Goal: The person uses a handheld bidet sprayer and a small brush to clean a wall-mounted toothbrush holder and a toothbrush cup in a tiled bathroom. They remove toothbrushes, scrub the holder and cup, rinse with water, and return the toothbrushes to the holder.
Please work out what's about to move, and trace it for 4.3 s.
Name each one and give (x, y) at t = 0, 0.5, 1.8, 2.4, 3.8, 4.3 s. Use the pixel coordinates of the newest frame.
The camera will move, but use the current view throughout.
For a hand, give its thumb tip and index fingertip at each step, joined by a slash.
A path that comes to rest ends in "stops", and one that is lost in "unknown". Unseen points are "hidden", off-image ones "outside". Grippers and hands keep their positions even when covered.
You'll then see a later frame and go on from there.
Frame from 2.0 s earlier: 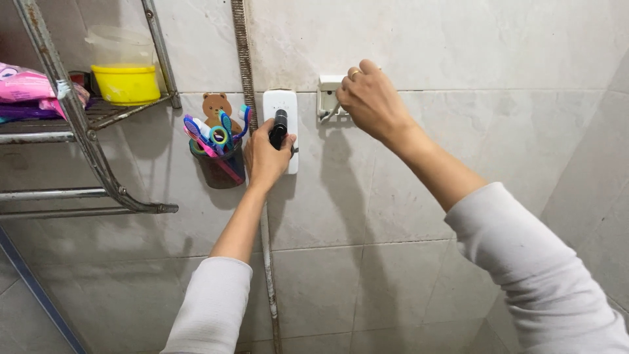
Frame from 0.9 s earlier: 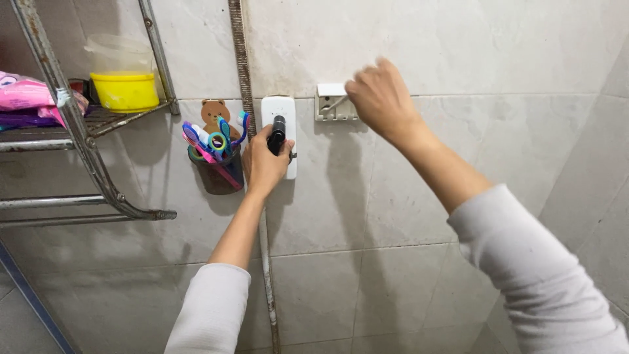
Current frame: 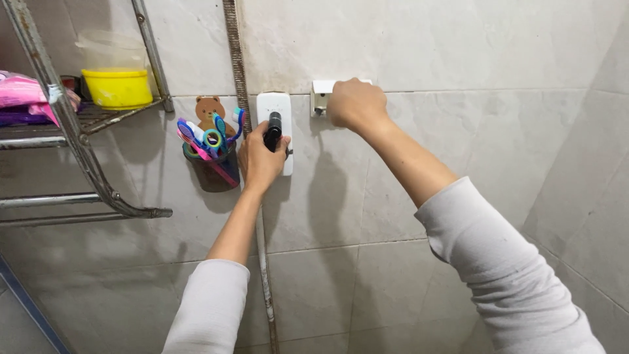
black handheld bidet sprayer: (272, 132) (272, 133) (273, 132) (282, 139) (316, 141) (315, 136)
white scrubbing toothbrush: (324, 110) (324, 107) (387, 106) (381, 87) (357, 122) (356, 132)
left hand: (286, 140)/(274, 126) (286, 138)/(276, 131) (286, 141)/(272, 126) (302, 151)/(292, 152) (336, 118)/(330, 136) (335, 110)/(332, 130)
right hand: (342, 106)/(346, 110) (348, 99)/(343, 100) (397, 105)/(403, 112) (394, 93)/(398, 99) (369, 130)/(377, 142) (367, 147)/(365, 159)

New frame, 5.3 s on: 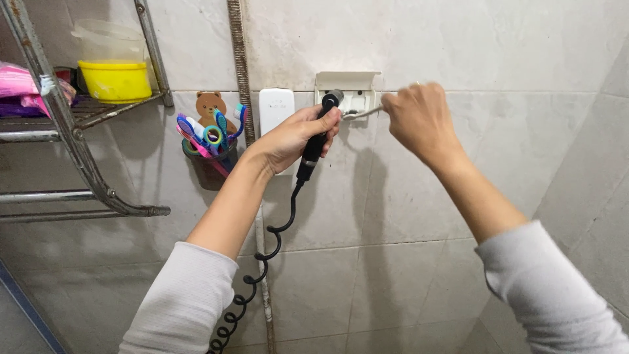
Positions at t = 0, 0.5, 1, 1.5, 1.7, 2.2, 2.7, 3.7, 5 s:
black handheld bidet sprayer: (318, 136) (316, 133) (313, 134) (311, 132) (309, 132) (317, 129) (301, 119) (292, 122) (294, 123)
white scrubbing toothbrush: (371, 111) (376, 103) (369, 111) (356, 109) (374, 106) (351, 111) (385, 106) (353, 107) (337, 97)
left hand: (341, 105)/(336, 127) (337, 101)/(335, 123) (334, 101)/(332, 121) (331, 99)/(330, 120) (331, 99)/(329, 120) (338, 96)/(337, 117) (311, 83)/(321, 103) (304, 83)/(316, 107) (310, 84)/(315, 108)
right hand: (392, 105)/(396, 116) (398, 101)/(397, 104) (380, 105)/(383, 111) (369, 106)/(369, 111) (391, 104)/(393, 108) (367, 107)/(370, 113) (400, 101)/(405, 107) (363, 95)/(379, 104) (348, 82)/(364, 95)

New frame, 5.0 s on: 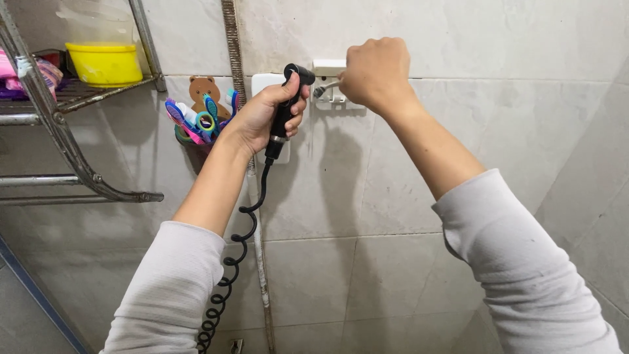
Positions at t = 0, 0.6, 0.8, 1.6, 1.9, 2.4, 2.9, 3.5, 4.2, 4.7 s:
black handheld bidet sprayer: (284, 111) (285, 109) (281, 111) (285, 111) (282, 105) (290, 100) (305, 101) (294, 104) (309, 107) (316, 108)
white scrubbing toothbrush: (333, 85) (327, 87) (330, 80) (370, 97) (365, 90) (352, 74) (380, 78) (387, 73) (385, 81) (380, 94)
white hinged toothbrush holder lid: (334, 66) (334, 66) (334, 66) (334, 66) (334, 66) (344, 65) (347, 89) stops
left hand: (300, 71)/(307, 95) (301, 68)/(310, 95) (296, 68)/(306, 96) (303, 73)/(307, 97) (298, 65)/(303, 87) (308, 60)/(310, 82) (321, 63)/(324, 85) (312, 65)/(316, 88) (329, 70)/(329, 93) (335, 66)/(342, 94)
right hand: (344, 69)/(361, 83) (336, 82)/(350, 99) (341, 86)/(346, 98) (390, 85)/(389, 93) (384, 78)/(385, 84) (365, 70)/(377, 79) (394, 82)/(404, 92) (404, 78)/(411, 91) (399, 75)/(418, 91) (399, 94)/(405, 103)

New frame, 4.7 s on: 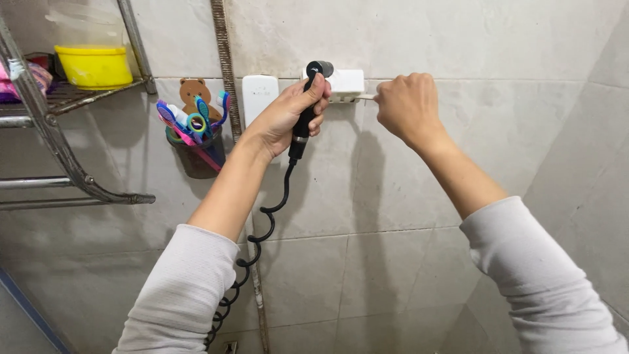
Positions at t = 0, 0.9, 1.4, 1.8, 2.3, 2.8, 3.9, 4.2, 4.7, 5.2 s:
black handheld bidet sprayer: (307, 110) (297, 108) (303, 108) (279, 101) (288, 64) (289, 75) (297, 111) (299, 109) (301, 108) (295, 110)
white scrubbing toothbrush: (368, 96) (364, 110) (347, 116) (372, 85) (371, 79) (330, 78) (343, 107) (370, 100) (345, 111) (331, 107)
left hand: (325, 69)/(331, 96) (311, 71)/(316, 93) (319, 69)/(322, 93) (293, 60)/(299, 82) (303, 19)/(310, 44) (307, 35)/(312, 57) (313, 74)/(323, 96) (315, 72)/(324, 93) (316, 73)/(323, 92) (309, 75)/(315, 93)
right hand: (386, 96)/(392, 105) (377, 126)/(374, 130) (350, 131)/(345, 140) (387, 107)/(382, 120) (388, 95)/(385, 103) (350, 81)/(353, 94) (355, 122)/(352, 127) (375, 119)/(370, 135) (352, 128)/(347, 136) (341, 124)/(335, 133)

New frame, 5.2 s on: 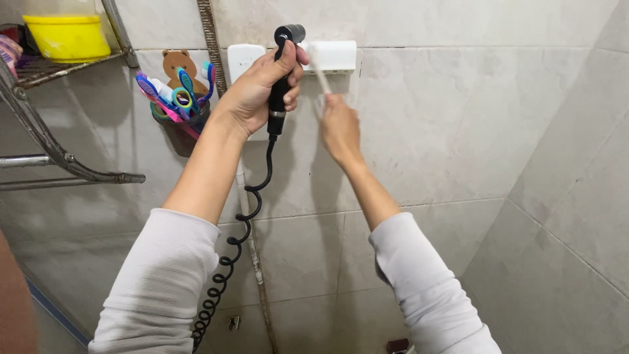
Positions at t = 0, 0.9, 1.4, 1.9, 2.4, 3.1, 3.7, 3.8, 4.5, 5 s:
black handheld bidet sprayer: (281, 81) (279, 81) (281, 84) (273, 86) (257, 80) (250, 90) (280, 91) (279, 92) (311, 77) (302, 88)
white scrubbing toothbrush: (322, 80) (324, 83) (328, 84) (317, 83) (307, 65) (313, 74) (342, 83) (359, 81) (360, 88) (343, 112)
left hand: (294, 42)/(302, 63) (293, 45)/(302, 65) (297, 47)/(306, 68) (287, 47)/(296, 68) (269, 39)/(281, 60) (262, 49)/(276, 69) (296, 53)/(307, 73) (295, 53)/(305, 74) (335, 40)/(339, 63) (329, 59)/(331, 73)
right hand: (333, 98)/(328, 108) (334, 98)/(333, 110) (337, 101)/(331, 110) (328, 98)/(326, 111) (316, 67)/(326, 80) (331, 76)/(336, 80) (354, 95)/(357, 110) (366, 97)/(364, 116) (360, 103)/(363, 115) (353, 122)/(356, 139)

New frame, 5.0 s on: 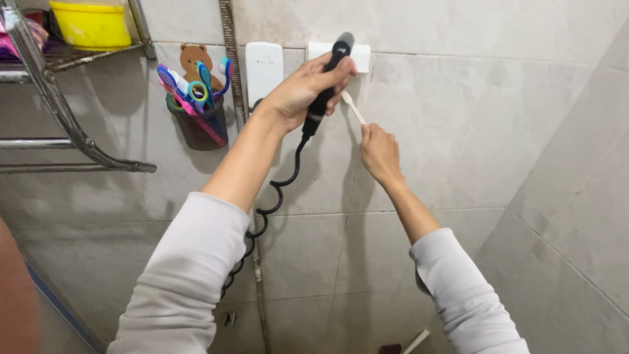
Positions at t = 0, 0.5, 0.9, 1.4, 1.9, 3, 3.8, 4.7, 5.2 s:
black handheld bidet sprayer: (325, 87) (303, 85) (299, 88) (285, 90) (277, 108) (295, 125) (299, 135) (322, 132) (326, 127)
white scrubbing toothbrush: (357, 113) (357, 82) (383, 82) (356, 104) (371, 106) (365, 102) (352, 149) (372, 147) (374, 114)
left hand: (355, 60)/(354, 74) (329, 55)/(331, 71) (323, 60)/(324, 76) (309, 62)/(313, 79) (296, 74)/(305, 90) (314, 100)/(319, 112) (316, 110)/(322, 122) (339, 111)/(344, 121) (345, 104)/(349, 116)
right hand: (366, 123)/(367, 140) (367, 80)/(382, 87) (388, 81)/(401, 88) (366, 111)/(370, 123) (382, 118)/(382, 128) (375, 111)/(383, 126) (366, 141)/(380, 145) (386, 145)/(400, 149) (390, 118)/(405, 126)

